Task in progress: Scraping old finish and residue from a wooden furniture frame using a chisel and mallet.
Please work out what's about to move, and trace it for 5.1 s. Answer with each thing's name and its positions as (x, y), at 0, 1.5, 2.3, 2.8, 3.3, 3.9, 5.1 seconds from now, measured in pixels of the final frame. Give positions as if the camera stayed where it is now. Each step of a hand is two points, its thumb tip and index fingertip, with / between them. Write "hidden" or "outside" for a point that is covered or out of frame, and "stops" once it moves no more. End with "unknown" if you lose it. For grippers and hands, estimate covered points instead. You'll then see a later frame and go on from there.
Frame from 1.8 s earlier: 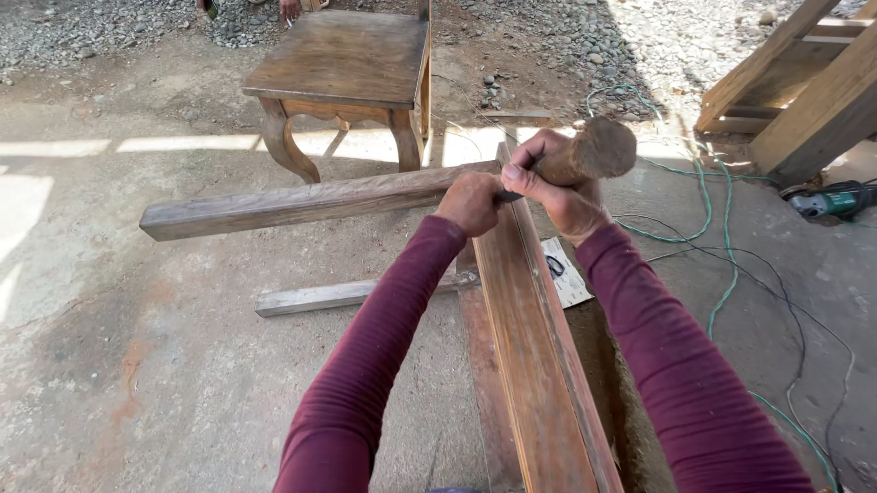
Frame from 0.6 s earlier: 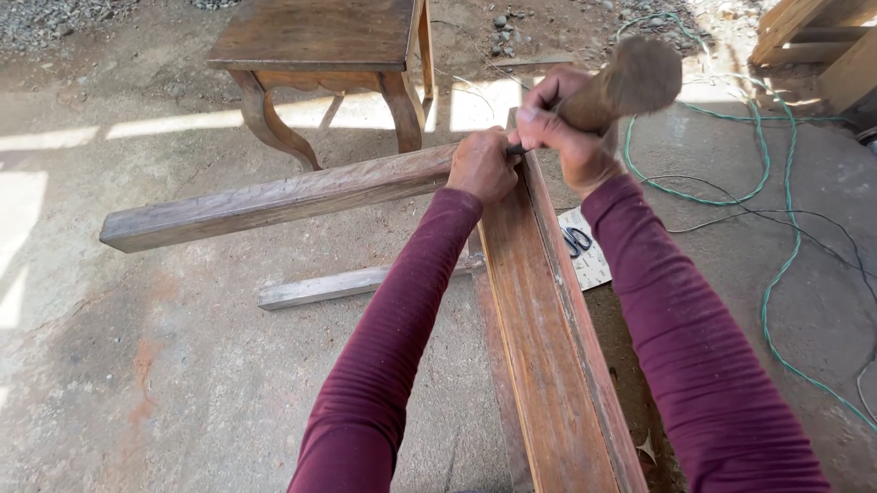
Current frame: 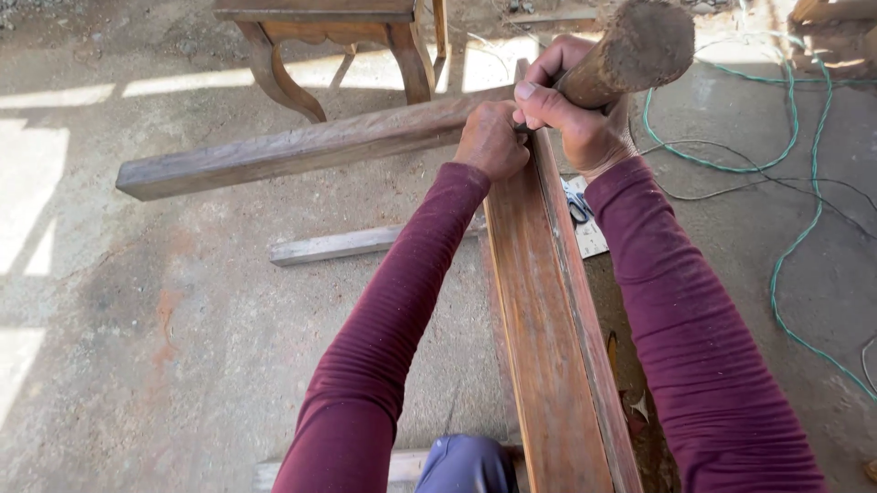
chisel with thick wooden handle: (598, 79) outside outside outside (544, 421) (543, 356) (610, 451)
wooden table frame with straight legs: (534, 288) (534, 288) (522, 302) (513, 309) (517, 296) (536, 331) (542, 361)
left hand: (521, 140)/(526, 125) (584, 414)/(585, 388) (598, 491)/(607, 474) outside/(613, 485) (559, 463)/(589, 454) (553, 404)/(568, 375) (572, 453)/(581, 433)
right hand: (520, 87)/(536, 95) outside outside outside outside outside outside

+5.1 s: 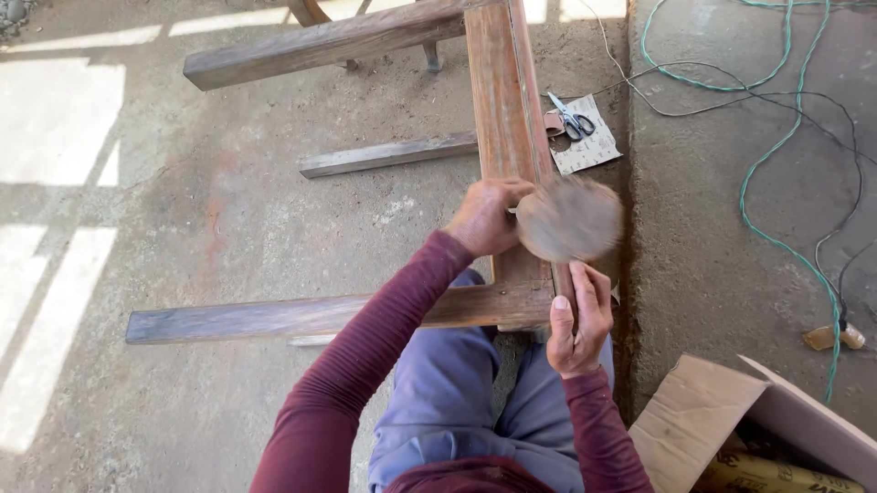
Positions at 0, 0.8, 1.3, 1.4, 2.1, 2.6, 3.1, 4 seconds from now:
chisel with thick wooden handle: (556, 219) (591, 201) (592, 250) (585, 230) (578, 277) (558, 184) (568, 250) (556, 251)
left hand: (529, 226)/(534, 206) (534, 237)/(543, 208) (540, 283)/(542, 266) (542, 250)/(546, 228) (552, 302)/(553, 245) (523, 218)/(528, 195) (531, 288)/(534, 268) (532, 275)/(529, 246)
right hand: (561, 297)/(576, 261) (520, 247)/(517, 215) (507, 270)/(524, 271) (503, 245)/(523, 244) (496, 281)/(521, 278) (483, 205)/(511, 206) (487, 267)/(518, 270) (474, 258)/(508, 259)

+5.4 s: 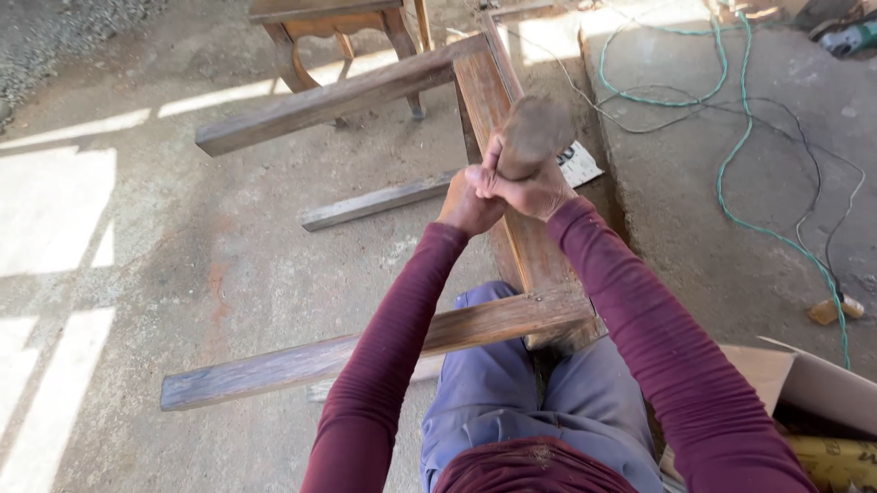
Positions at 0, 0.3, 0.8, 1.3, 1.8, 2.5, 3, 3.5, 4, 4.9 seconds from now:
chisel with thick wooden handle: (518, 157) (534, 159) (549, 272) (554, 147) (546, 150) (654, 228) (630, 173) (579, 114) (518, 69) (527, 97)
left hand: (506, 197)/(501, 172) (506, 204)/(503, 195) (534, 293)/(529, 260) (521, 199)/(519, 185) (524, 198)/(526, 183) (537, 290)/(544, 252) (543, 311)/(542, 234) (484, 222)/(482, 198) (484, 136)/(480, 135) (504, 165)/(498, 163)
right hand: (469, 182)/(490, 180) (481, 175)/(505, 180) (488, 279)/(515, 278) (501, 168)/(522, 173) (500, 163)/(523, 170) (566, 239)/(579, 248) (608, 155)/(607, 181) (521, 119)/(532, 140) (457, 80)/(473, 87) (477, 103)/(497, 112)

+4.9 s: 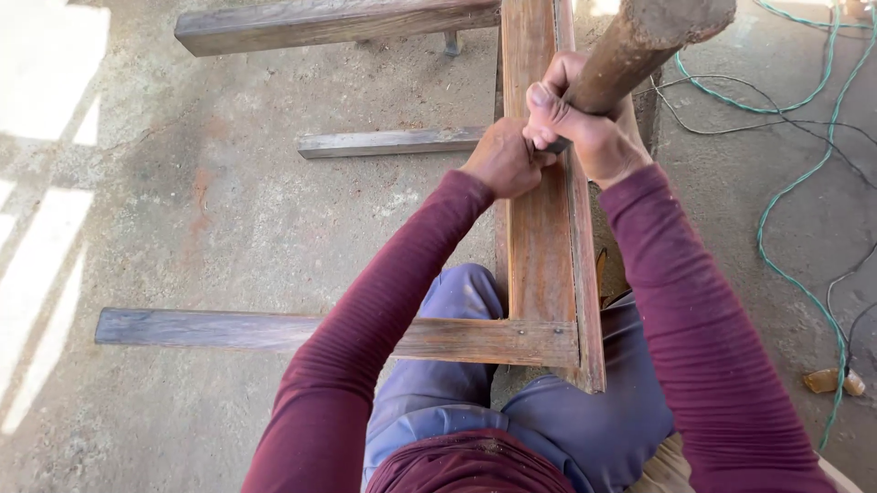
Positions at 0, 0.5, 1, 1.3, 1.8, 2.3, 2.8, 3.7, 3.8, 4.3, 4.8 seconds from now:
chisel with thick wooden handle: (603, 85) (633, 172) (617, 111) (606, 156) (648, 233) (596, 8) outside (644, 210) (645, 254) (680, 369) outside
left hand: (547, 156)/(541, 151) (547, 207)/(552, 190) (543, 148)/(548, 136) (537, 186)/(546, 170) (550, 272)/(557, 253) (550, 72)/(548, 74) (543, 63)/(540, 61) (553, 221)/(569, 186) (557, 250)/(568, 210) (554, 337)/(577, 308) (520, 17)/(521, 10)
right hand: (533, 90)/(556, 105) (542, 186)/(563, 187) (537, 120)/(559, 127) (520, 163)/(548, 169) (543, 252)/(565, 252) (530, 17)/(555, 24) outside/(551, 7) (537, 185)/(557, 194) (536, 224)/(558, 229) (551, 337)/(574, 330) outside

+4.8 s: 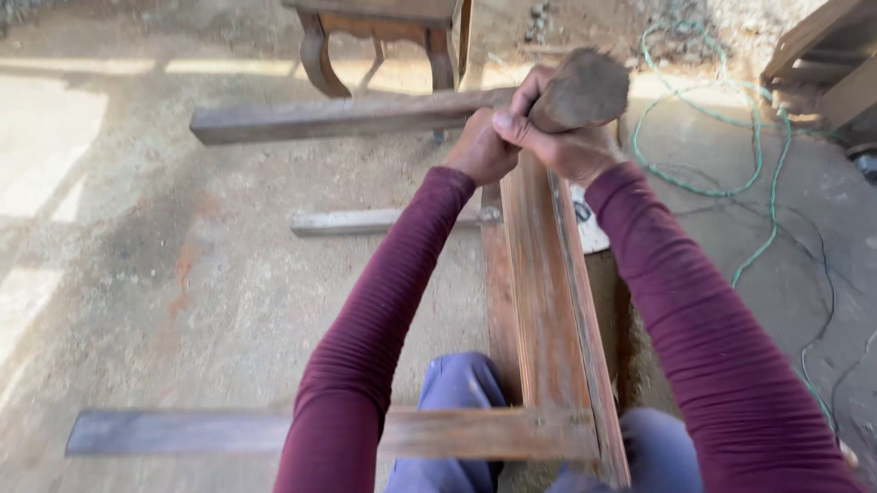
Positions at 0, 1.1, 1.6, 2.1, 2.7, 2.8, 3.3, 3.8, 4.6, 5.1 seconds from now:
chisel with thick wooden handle: (554, 110) (545, 57) (543, 106) (560, 181) (632, 381) (658, 463) (626, 293) (581, 246) (550, 276) (532, 216)
left hand: (519, 140)/(519, 134) (511, 126)/(508, 121) (506, 158)/(506, 154) (512, 217)/(511, 210) (547, 367)/(552, 326) (553, 405)/(557, 361) (535, 305)/(546, 292) (519, 264)/(518, 254) (524, 305)/(535, 281) (530, 255)/(542, 221)
right hand: (496, 129)/(519, 124) (496, 58)/(514, 69) (493, 106)/(512, 114) (506, 179)/(531, 188) (543, 367)/(570, 364) (553, 424)/(581, 418) (549, 302)/(565, 304) (536, 269)/(544, 252) (507, 287)/(519, 274) (502, 239)/(513, 222)

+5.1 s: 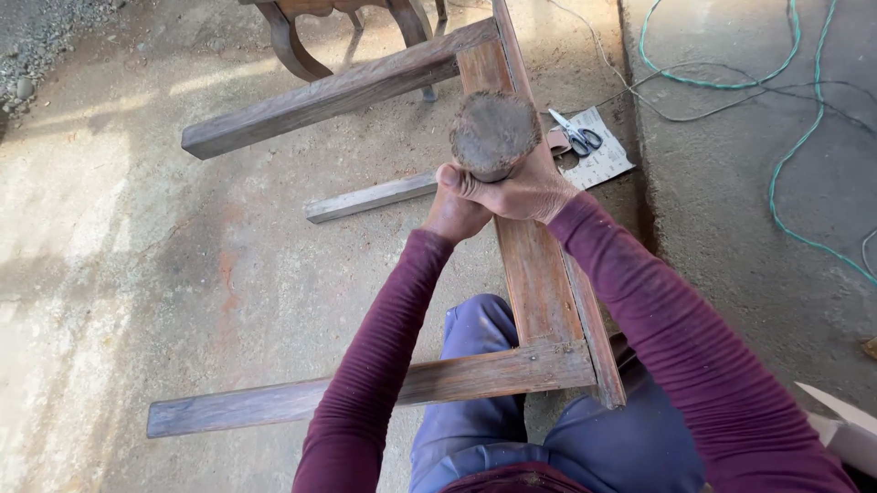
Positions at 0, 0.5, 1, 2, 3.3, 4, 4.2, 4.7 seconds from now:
chisel with thick wooden handle: (488, 153) (528, 204) (519, 171) (510, 93) (528, 132) (575, 219) (526, 168) (562, 177)
left hand: (507, 193)/(509, 155) (518, 248)/(518, 192) (509, 218)/(503, 176) (500, 150)/(489, 96) (509, 184)/(506, 163) (531, 271)/(537, 246) (516, 217)/(512, 179) (518, 230)/(519, 215)
right hand: (444, 187)/(460, 166) (461, 236)/(487, 226) (459, 208)/(487, 200) (458, 124)/(481, 123) (468, 164)/(496, 164) (482, 257)/(518, 253) (457, 208)/(490, 205) (476, 214)/(503, 213)

